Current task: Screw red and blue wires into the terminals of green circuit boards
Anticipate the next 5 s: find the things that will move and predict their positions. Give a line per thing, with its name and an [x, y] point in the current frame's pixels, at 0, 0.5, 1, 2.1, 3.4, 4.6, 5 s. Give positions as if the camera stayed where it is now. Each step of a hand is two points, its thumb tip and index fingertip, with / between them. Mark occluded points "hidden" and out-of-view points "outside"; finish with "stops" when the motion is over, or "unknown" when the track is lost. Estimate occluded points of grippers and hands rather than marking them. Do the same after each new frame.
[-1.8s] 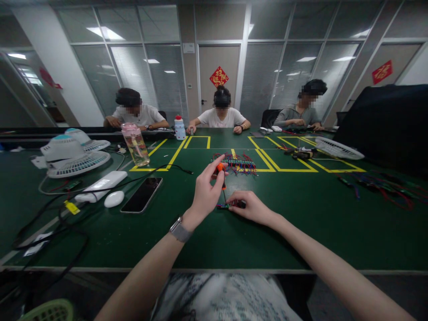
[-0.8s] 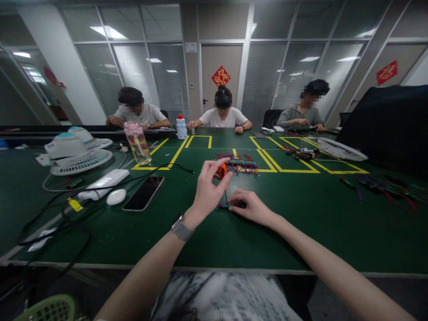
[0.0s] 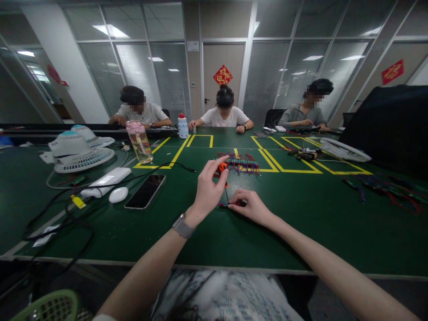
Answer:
orange-handled screwdriver: [224, 178] [223, 178] [222, 178] [192, 163] [216, 192] stops
left hand: [226, 170]/[230, 158] [225, 170]/[229, 158] [224, 169]/[227, 157] [201, 158]/[200, 146] [223, 208]/[224, 191] [227, 198]/[224, 197] [227, 199]/[224, 197]
right hand: [229, 206]/[230, 208] [231, 207]/[230, 205] [232, 207]/[230, 210] [233, 206]/[230, 210] [240, 197]/[237, 198] [244, 199]/[243, 202] [243, 198]/[238, 197]

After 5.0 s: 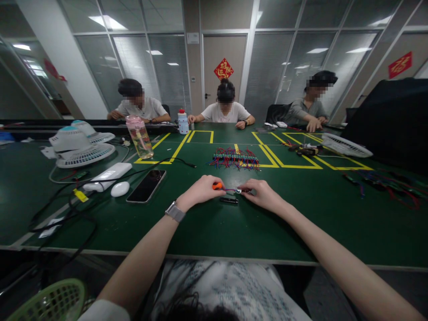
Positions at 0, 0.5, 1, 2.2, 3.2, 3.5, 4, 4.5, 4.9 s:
orange-handled screwdriver: [218, 185] [212, 178] [207, 169] stops
green circuit board with red and blue wires: [230, 199] [229, 198] [225, 201] [349, 184] [347, 186] stops
left hand: [227, 193]/[224, 191] [221, 181]/[220, 183] [214, 171]/[214, 173] [217, 174]/[217, 176] stops
right hand: [243, 193]/[238, 192] [239, 190]/[236, 192] [226, 203]/[222, 204] [344, 186]/[348, 187] [347, 189]/[348, 189] [346, 191]/[347, 191] [349, 194]/[348, 192] stops

